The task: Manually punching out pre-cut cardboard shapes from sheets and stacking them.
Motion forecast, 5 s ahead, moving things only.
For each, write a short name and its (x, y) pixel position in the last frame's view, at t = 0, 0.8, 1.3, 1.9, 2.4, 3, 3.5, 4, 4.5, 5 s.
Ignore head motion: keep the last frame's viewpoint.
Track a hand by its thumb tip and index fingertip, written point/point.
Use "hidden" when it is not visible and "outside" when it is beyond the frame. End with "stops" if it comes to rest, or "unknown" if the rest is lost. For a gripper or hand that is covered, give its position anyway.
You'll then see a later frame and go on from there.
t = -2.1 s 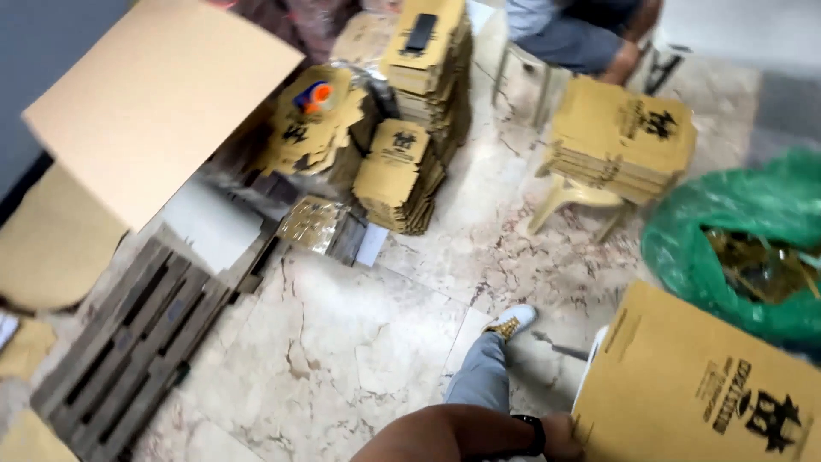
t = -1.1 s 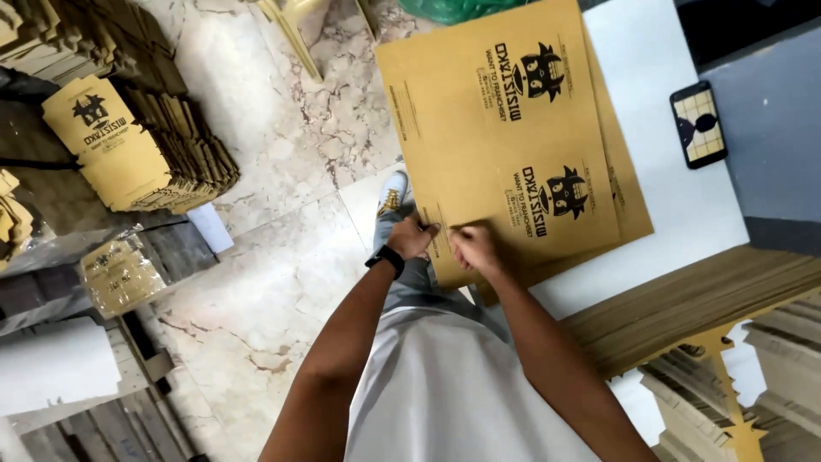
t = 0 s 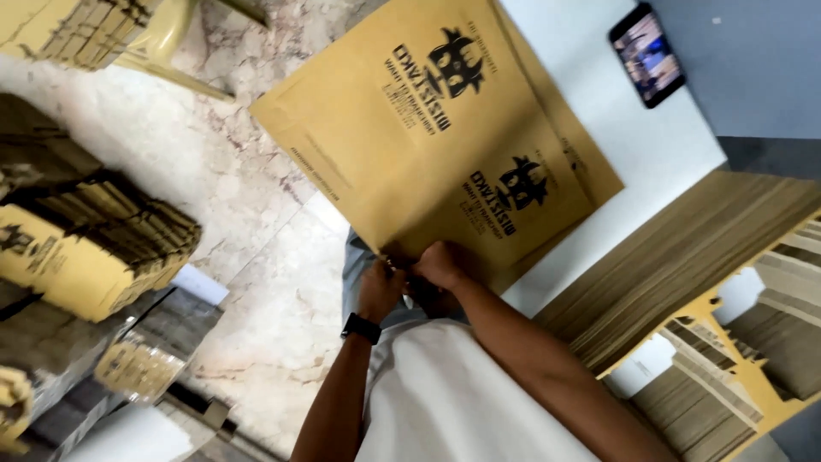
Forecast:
printed brown cardboard sheets: (430, 141) (450, 162) (454, 160) (473, 173) (473, 176) (465, 163) (463, 156) (468, 166) (459, 172) (457, 168)
left hand: (404, 271)/(392, 276) (406, 278)/(388, 287) (430, 308)/(501, 288) (430, 304)/(494, 283) (434, 300)/(496, 284) (437, 291)/(492, 271) (426, 302)/(489, 267) (460, 285)/(502, 255) (495, 217)/(497, 160) (561, 224)/(551, 150)
right hand: (410, 269)/(419, 275) (468, 261)/(461, 278) (445, 315)/(415, 308) (438, 311)/(412, 307) (443, 313)/(421, 309) (423, 293)/(405, 299) (412, 301)/(418, 298) (531, 255)/(542, 256) (565, 219)/(563, 235) (538, 232)/(535, 232)

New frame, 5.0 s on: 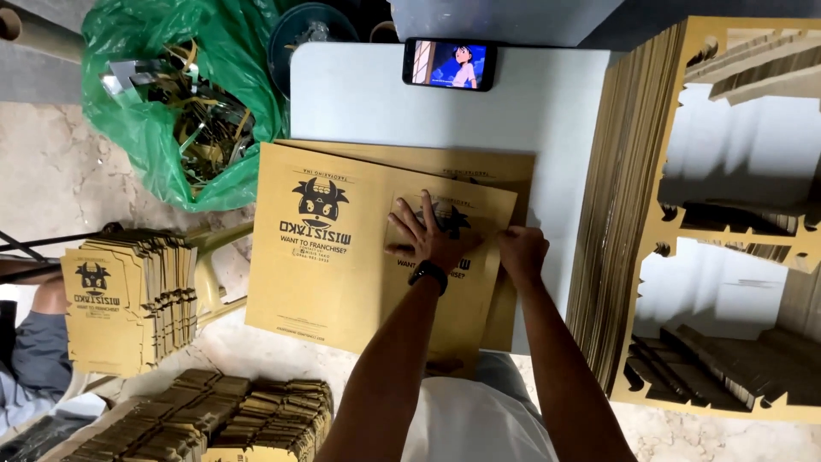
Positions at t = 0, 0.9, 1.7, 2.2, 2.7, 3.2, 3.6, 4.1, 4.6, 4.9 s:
printed brown cardboard sheets: (378, 254) (379, 256) (377, 254) (375, 251) (367, 256) (364, 250) (364, 242) (367, 246) (368, 250) (377, 252)
left hand: (481, 236)/(422, 192) (481, 236)/(423, 191) (481, 240)/(423, 192) (477, 240)/(426, 191) (471, 301)/(471, 238) (476, 304)/(466, 235) (469, 305)/(465, 235) (465, 309)/(464, 246) (467, 332)/(463, 264) (464, 332)/(461, 263)
right hand: (503, 236)/(505, 235) (507, 238)/(505, 247) (498, 211)/(506, 229) (480, 230)/(492, 232) (481, 248)/(471, 262) (486, 230)/(485, 263) (498, 235)/(480, 262) (487, 255)/(476, 248) (486, 309)/(479, 317) (482, 269)/(493, 264)

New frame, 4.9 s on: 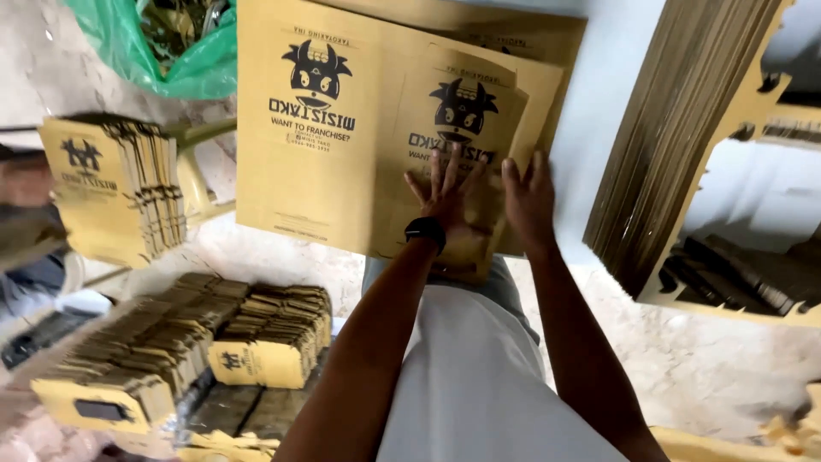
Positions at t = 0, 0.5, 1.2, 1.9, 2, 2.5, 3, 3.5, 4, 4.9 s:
printed brown cardboard sheets: (387, 139) (390, 132) (382, 124) (374, 146) (380, 144) (380, 145) (372, 139) (357, 155) (363, 135) (334, 165)
left hand: (479, 235)/(484, 157) (491, 248)/(487, 171) (484, 242)/(481, 169) (429, 79)/(425, 26) (431, 80)/(426, 26) (431, 75)/(425, 59) (415, 67)/(409, 53) (378, 149)/(375, 150) (337, 110)/(339, 113) (355, 156)/(335, 152)
right hand: (513, 161)/(525, 157) (475, 257)/(478, 260) (468, 261)/(469, 276) (486, 229)/(491, 239) (462, 198)/(467, 209) (427, 86)/(420, 127) (419, 103)/(420, 138) (398, 177)/(415, 190) (412, 172)/(408, 177) (376, 192)/(394, 207)

